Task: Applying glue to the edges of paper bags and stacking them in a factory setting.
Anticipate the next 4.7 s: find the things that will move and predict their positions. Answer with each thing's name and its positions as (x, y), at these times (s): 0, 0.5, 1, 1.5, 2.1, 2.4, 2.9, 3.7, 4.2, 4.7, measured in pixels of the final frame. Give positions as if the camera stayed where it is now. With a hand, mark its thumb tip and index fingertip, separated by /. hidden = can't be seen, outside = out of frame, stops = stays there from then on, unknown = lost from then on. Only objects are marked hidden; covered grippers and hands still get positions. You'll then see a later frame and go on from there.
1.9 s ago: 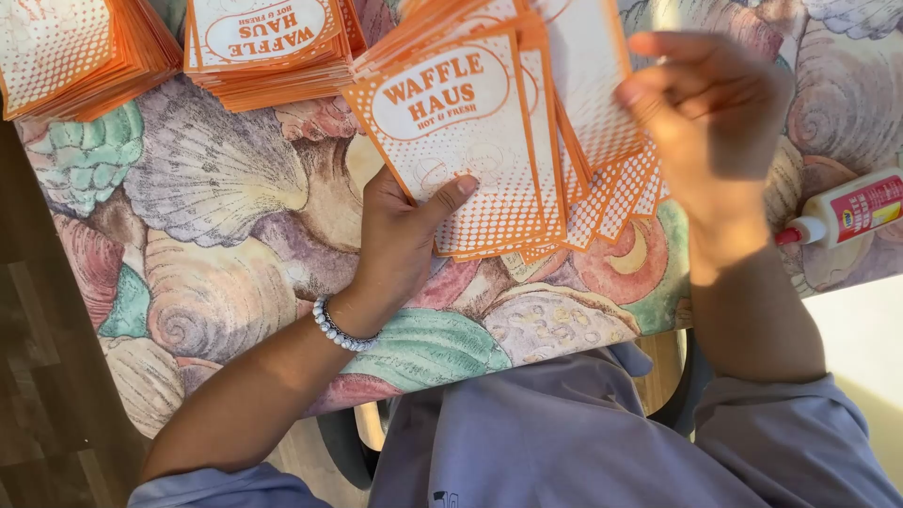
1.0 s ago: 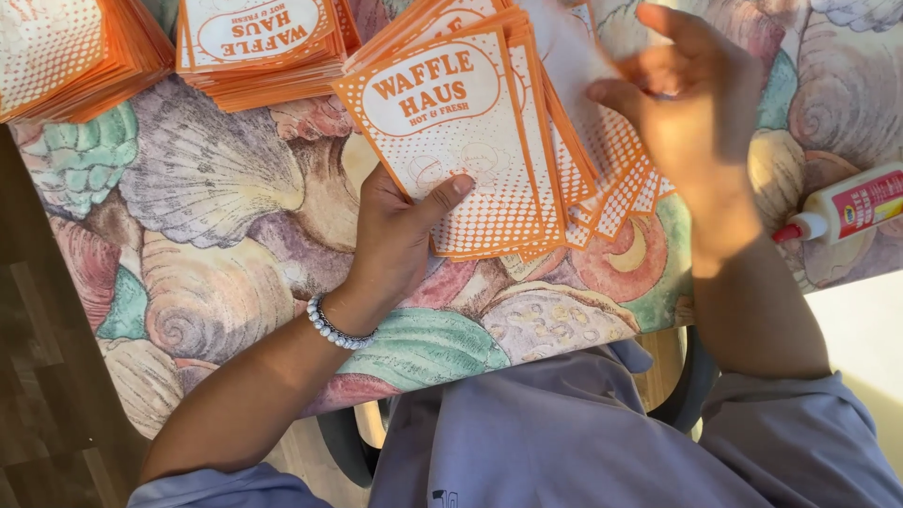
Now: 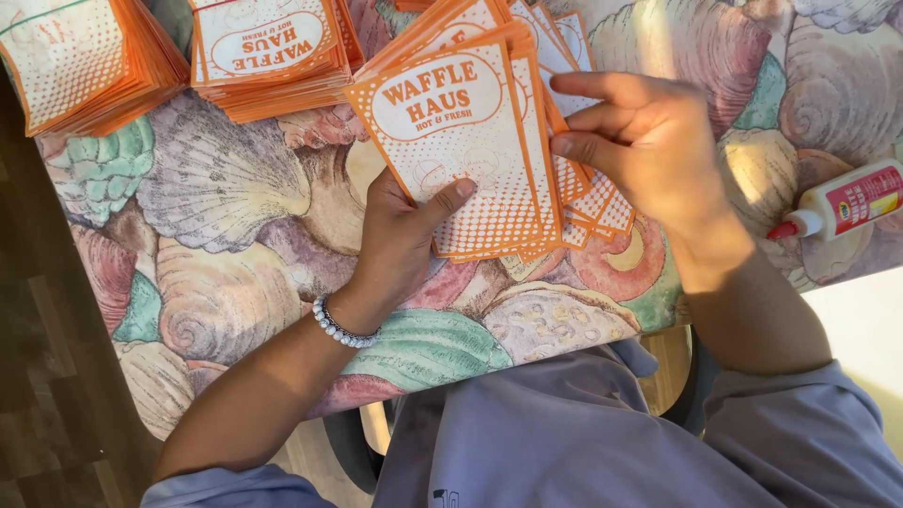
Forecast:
right hand: (554, 142)/(556, 85) (594, 76)/(616, 73) (569, 129)/(561, 97) (588, 89)/(609, 112) (558, 141)/(577, 98) (583, 103)/(607, 60) (559, 136)/(587, 88) (590, 77)/(607, 37) (566, 133)/(593, 86) (615, 56)/(627, 26)

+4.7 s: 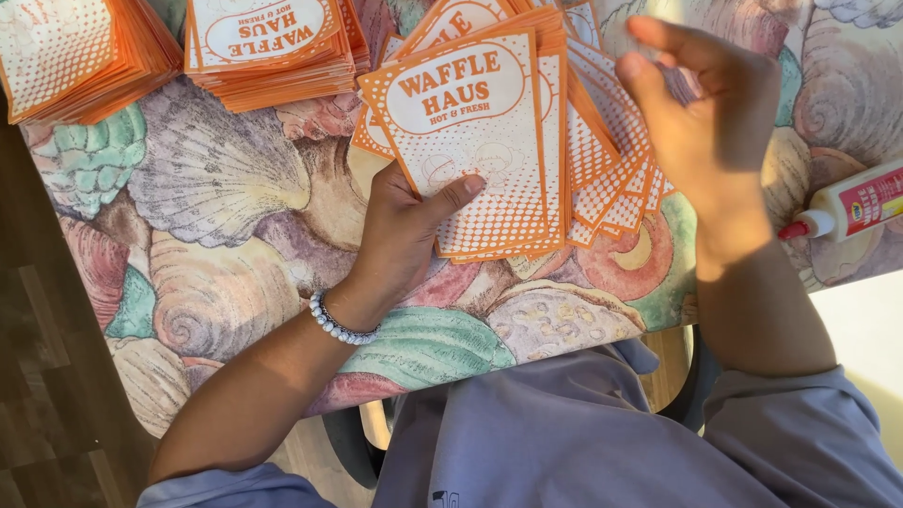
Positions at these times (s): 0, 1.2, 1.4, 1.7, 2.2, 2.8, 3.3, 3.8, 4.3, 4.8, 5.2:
right hand: (629, 50)/(642, 19) (605, 77)/(634, 44) (617, 55)/(605, 34) (593, 130)/(617, 97) (601, 75)/(630, 21) (619, 59)/(627, 64) (605, 114)/(641, 72) (589, 109)/(596, 40) (598, 82)/(615, 45) (621, 84)/(648, 40) (567, 148)/(570, 79)

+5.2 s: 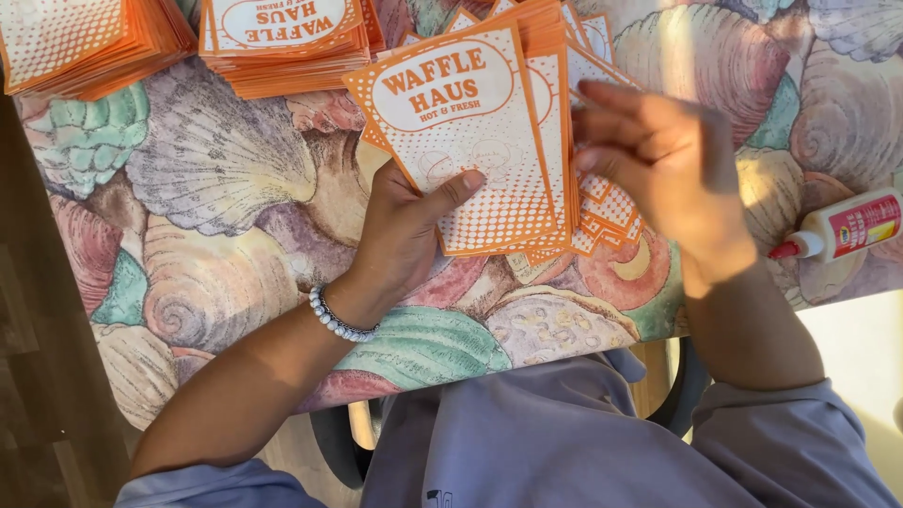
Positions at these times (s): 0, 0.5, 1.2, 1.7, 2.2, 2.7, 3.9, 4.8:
right hand: (575, 158)/(583, 91) (607, 98)/(633, 58) (611, 99)/(636, 83) (584, 136)/(599, 115) (588, 142)/(618, 76) (609, 95)/(643, 28) (631, 80)/(643, 39) (582, 135)/(587, 80)

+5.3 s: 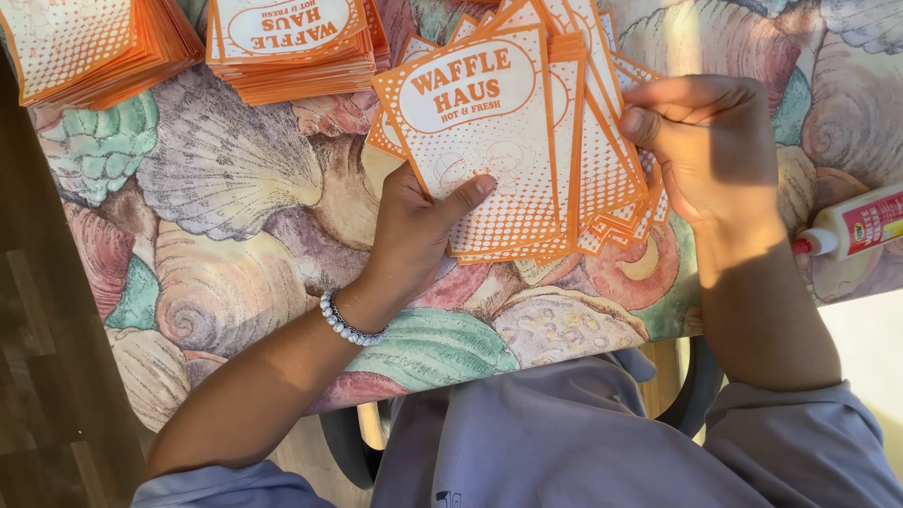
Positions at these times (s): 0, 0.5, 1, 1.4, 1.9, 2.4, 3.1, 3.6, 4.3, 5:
right hand: (616, 120)/(630, 93) (641, 57)/(653, 41) (634, 91)/(654, 52) (621, 82)/(640, 36) (650, 86)/(683, 34) (610, 102)/(632, 55) (603, 125)/(637, 74) (600, 113)/(608, 58) (618, 85)/(656, 41) (637, 83)/(670, 43)

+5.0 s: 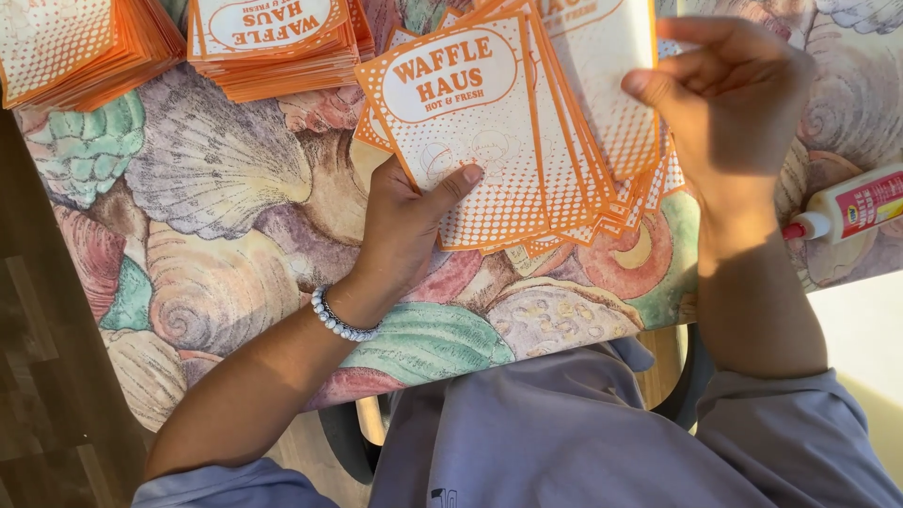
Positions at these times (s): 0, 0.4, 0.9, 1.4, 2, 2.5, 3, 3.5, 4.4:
right hand: (623, 73)/(655, 31) (578, 132)/(595, 74) (619, 70)/(649, 16) (620, 107)/(643, 70) (623, 79)/(651, 30) (580, 121)/(606, 79) (634, 94)/(648, 47) (588, 108)/(607, 50) (638, 63)/(672, 9)

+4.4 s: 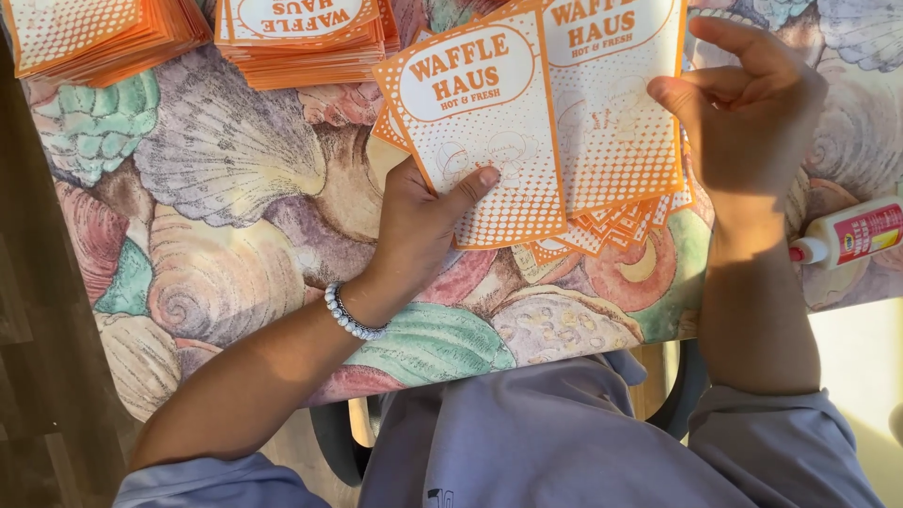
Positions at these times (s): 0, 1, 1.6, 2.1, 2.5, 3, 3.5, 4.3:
stack of orange and white Waffle Haus paper bags: (491, 127) (543, 136) (529, 147) (547, 158) (552, 165) (630, 113) (692, 107) (724, 82)
left hand: (492, 174)/(484, 143) (485, 209)/(466, 168) (518, 249)/(499, 194) (549, 270)/(542, 212) (542, 286)/(534, 218) (462, 252)/(455, 189) (535, 187)/(551, 200) (683, 186)/(623, 97)
right hand: (653, 83)/(691, 34) (593, 111)/(633, 70) (605, 122)/(645, 41) (574, 165)/(612, 128) (601, 159)/(589, 111) (667, 127)/(636, 86) (733, 129)/(720, 59) (681, 192)/(701, 120)

